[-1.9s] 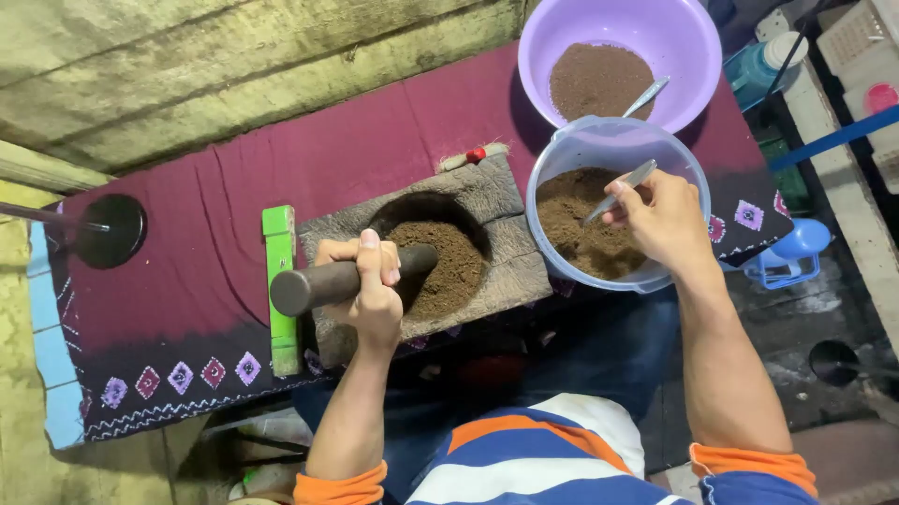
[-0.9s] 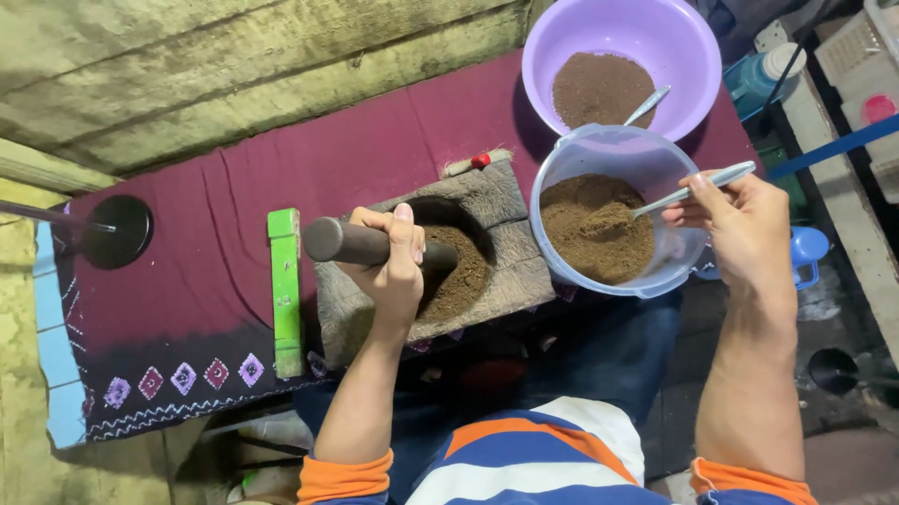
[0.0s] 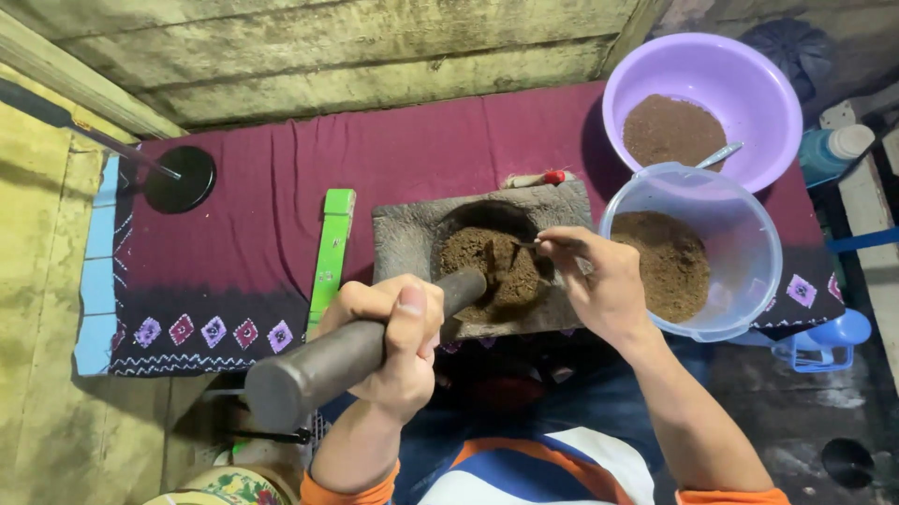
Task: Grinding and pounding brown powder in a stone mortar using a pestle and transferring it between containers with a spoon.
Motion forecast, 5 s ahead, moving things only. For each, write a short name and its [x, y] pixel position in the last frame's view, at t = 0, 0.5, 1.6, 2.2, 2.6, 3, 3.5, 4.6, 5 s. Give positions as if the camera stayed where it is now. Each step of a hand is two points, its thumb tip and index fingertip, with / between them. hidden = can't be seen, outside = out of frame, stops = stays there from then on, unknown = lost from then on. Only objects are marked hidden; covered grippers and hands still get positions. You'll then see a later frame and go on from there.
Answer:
dark cylindrical pestle: [386, 334] [429, 221] [427, 255] [488, 243] [458, 254] [453, 282] [443, 334] [435, 257] [440, 264]
metal spoon: [541, 248] [725, 231] [683, 252] [720, 252] [752, 240] [692, 217] [536, 244] [746, 243] [663, 222]
left hand: [414, 284]/[398, 321] [450, 186]/[445, 212] [472, 218]/[455, 250] [528, 220]/[514, 247] [492, 229]/[473, 251] [489, 251]/[473, 277] [476, 302]/[465, 326] [466, 223]/[452, 254] [470, 232]/[456, 266]
right hand: [552, 244]/[548, 233] [759, 230]/[758, 230] [695, 236]/[684, 241] [751, 232]/[742, 238] [790, 213]/[774, 221] [724, 188]/[715, 195] [543, 236]/[542, 237] [794, 245]/[790, 244] [674, 223]/[665, 221]

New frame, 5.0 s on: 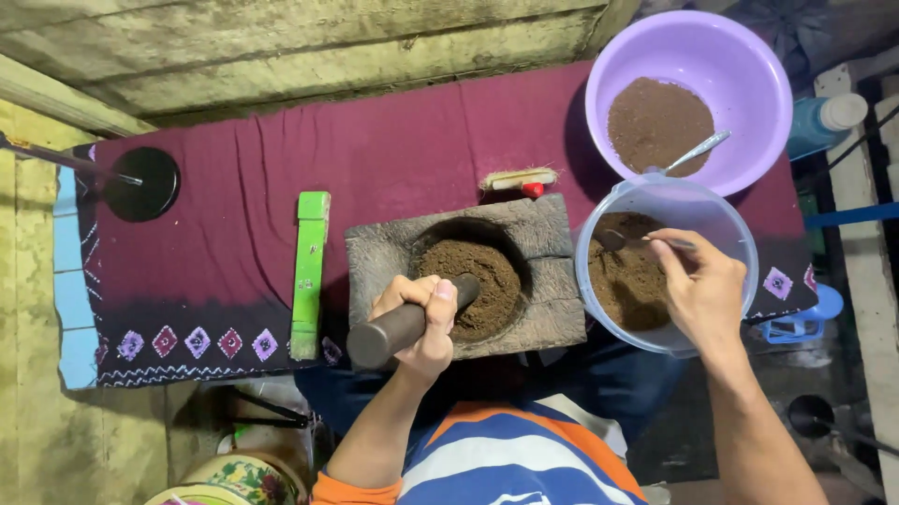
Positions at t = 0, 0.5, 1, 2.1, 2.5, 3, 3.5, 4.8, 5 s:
dark cylindrical pestle: [416, 317] [418, 324] [398, 361] [403, 378] [343, 448] [411, 334] [419, 327] [431, 251] [426, 255]
metal spoon: [646, 241] [662, 265] [707, 265] [564, 259] [508, 307] [696, 260] [644, 263] [738, 264] [735, 262]
left hand: [445, 282]/[433, 316] [445, 291]/[429, 322] [435, 317]/[415, 355] [426, 334]/[420, 381] [364, 421]/[353, 452] [447, 293]/[432, 325] [450, 293]/[437, 322] [466, 223]/[448, 268] [461, 226]/[442, 269]
right hand: [657, 243]/[649, 240] [671, 254]/[663, 256] [742, 250]/[734, 252] [595, 245]/[589, 245] [514, 310]/[502, 300] [721, 260]/[716, 253] [645, 257]/[636, 270] [784, 245]/[764, 246] [793, 240]/[771, 245]

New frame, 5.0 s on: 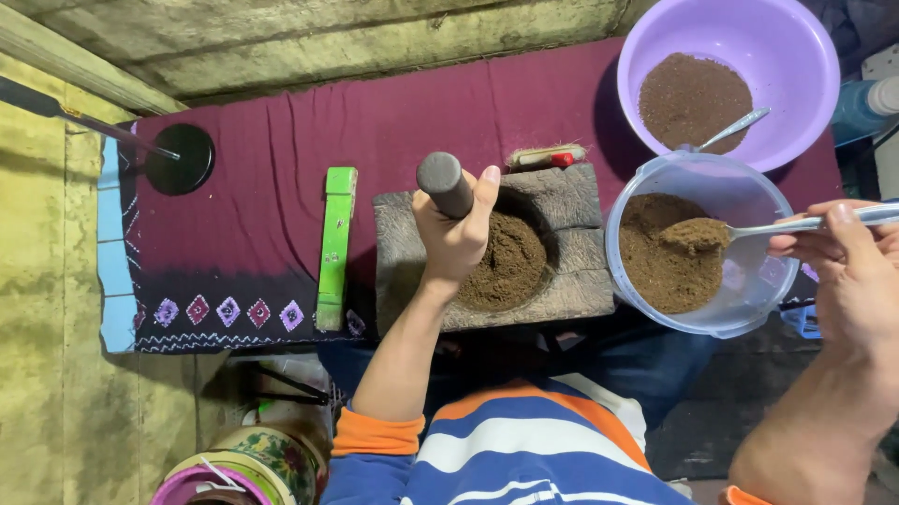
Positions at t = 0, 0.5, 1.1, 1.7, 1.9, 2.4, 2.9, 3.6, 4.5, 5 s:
dark cylindrical pestle: [458, 205] [408, 253] [451, 230] [447, 269] [445, 271] [441, 255] [492, 202] [463, 251] [399, 305] [410, 268]
metal spoon: [773, 229] [571, 229] [738, 233] [689, 247] [700, 241] [715, 239] [733, 245] [711, 223] [570, 246] [707, 234]
left hand: [493, 176]/[473, 220] [440, 204]/[436, 251] [479, 200]/[467, 237] [479, 237]/[467, 264] [475, 240]/[461, 266] [488, 219]/[469, 251] [541, 191]/[518, 228] [487, 224]/[470, 250] [394, 286]/[398, 300] [391, 228]/[386, 257]
right hand: [838, 203]/[812, 209] [606, 214]/[591, 218] [765, 237]/[759, 231] [698, 232]/[686, 241] [717, 222]/[703, 232] [754, 217]/[739, 225] [777, 227]/[761, 233] [755, 192]/[739, 204] [583, 256]/[574, 241] [733, 229]/[718, 223]

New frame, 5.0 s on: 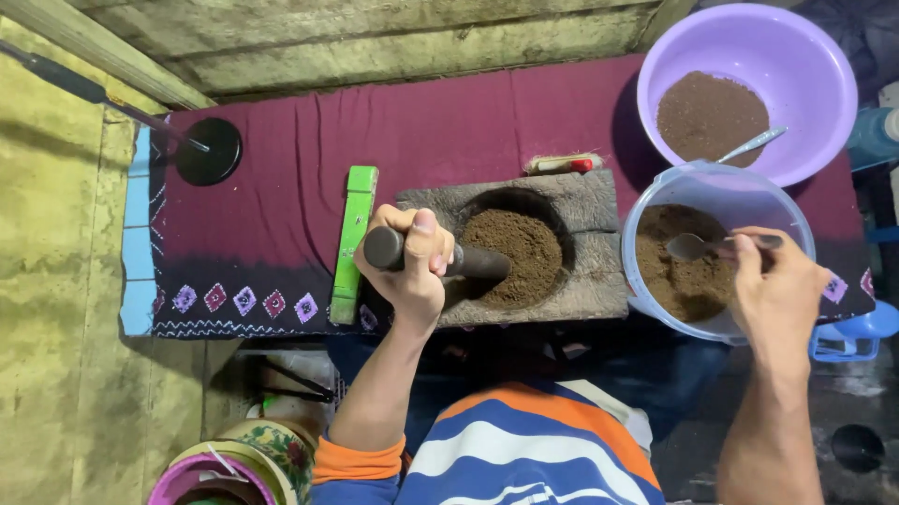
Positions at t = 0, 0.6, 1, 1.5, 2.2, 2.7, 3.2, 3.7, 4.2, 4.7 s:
dark cylindrical pestle: [438, 257] [454, 267] [439, 264] [456, 207] [447, 234] [406, 289] [444, 235] [421, 305] [408, 332] [417, 301]
metal spoon: [722, 245] [700, 256] [716, 251] [758, 248] [611, 225] [528, 250] [778, 240] [514, 211] [496, 222] [574, 210]
left hand: [424, 216]/[416, 246] [447, 236]/[436, 263] [463, 201]/[442, 256] [494, 164]/[483, 195] [467, 183]/[467, 225] [434, 236]/[431, 295] [470, 185]/[459, 216] [446, 285]/[425, 328] [422, 340]/[409, 376] [441, 272]/[425, 318]
right hand: [748, 241]/[733, 235] [710, 243]/[693, 255] [740, 231]/[719, 242] [800, 226]/[776, 238] [647, 202]/[631, 208] [543, 248]/[534, 245] [834, 251]/[818, 246] [541, 196]/[529, 199] [520, 194]/[518, 199] [595, 196]/[589, 201]

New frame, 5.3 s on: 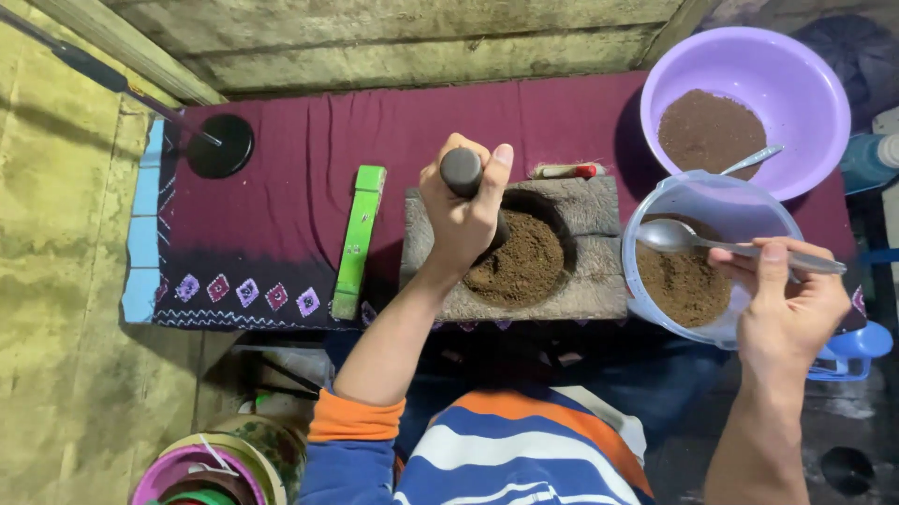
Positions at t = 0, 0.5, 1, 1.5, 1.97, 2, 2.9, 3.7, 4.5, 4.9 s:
dark cylindrical pestle: [475, 199] [477, 202] [472, 206] [481, 234] [481, 233] [479, 236] [452, 254] [457, 278] [435, 266] [435, 268]
metal spoon: [733, 248] [697, 273] [703, 258] [744, 256] [785, 256] [783, 255] [573, 262] [526, 215] [543, 256] [525, 215]
left hand: [503, 156]/[489, 180] [501, 165]/[484, 190] [489, 157]/[479, 194] [503, 196]/[497, 226] [501, 195]/[486, 222] [498, 197]/[483, 223] [439, 213]/[438, 253] [490, 246]/[474, 291] [455, 230]/[447, 274] [446, 236]/[440, 277]
right hand: [775, 237]/[759, 242] [697, 265]/[697, 270] [715, 244]/[702, 251] [782, 241]/[768, 247] [825, 240]/[806, 246] [826, 239]/[808, 245] [579, 268]/[572, 262] [528, 203]/[521, 216] [543, 253]/[534, 248] [529, 207]/[527, 222]

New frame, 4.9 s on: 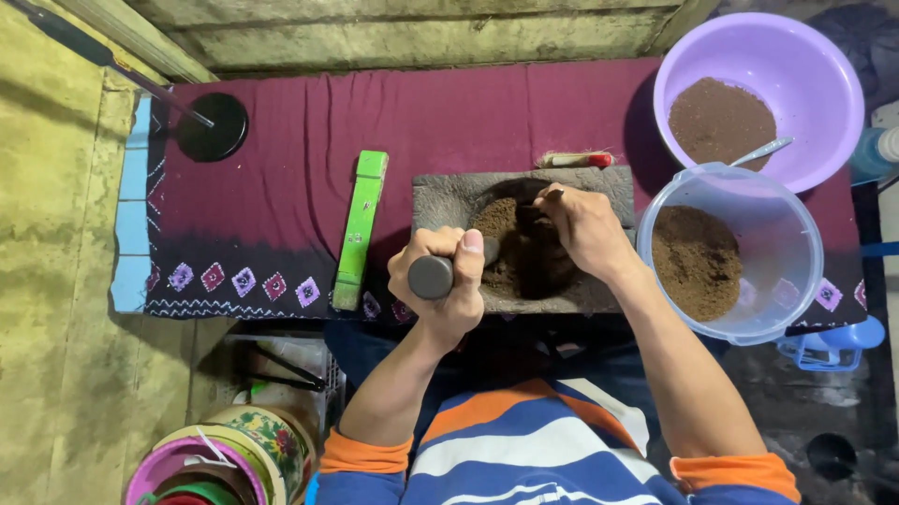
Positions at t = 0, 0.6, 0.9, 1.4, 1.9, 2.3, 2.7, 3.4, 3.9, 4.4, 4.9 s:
metal spoon: [541, 208] [537, 206] [538, 222] [538, 209] [545, 230] [557, 220] [564, 218] [558, 203] [566, 184] [561, 175] [539, 197]
right hand: [547, 199]/[542, 214] [546, 203]/[541, 207] [547, 222]/[544, 227] [549, 205]/[539, 209] [548, 241]/[546, 245] [566, 222]/[558, 227] [582, 220]/[561, 222] [565, 194]/[552, 203] [563, 179]/[554, 181] [564, 172]/[558, 186] [537, 196]/[533, 205]

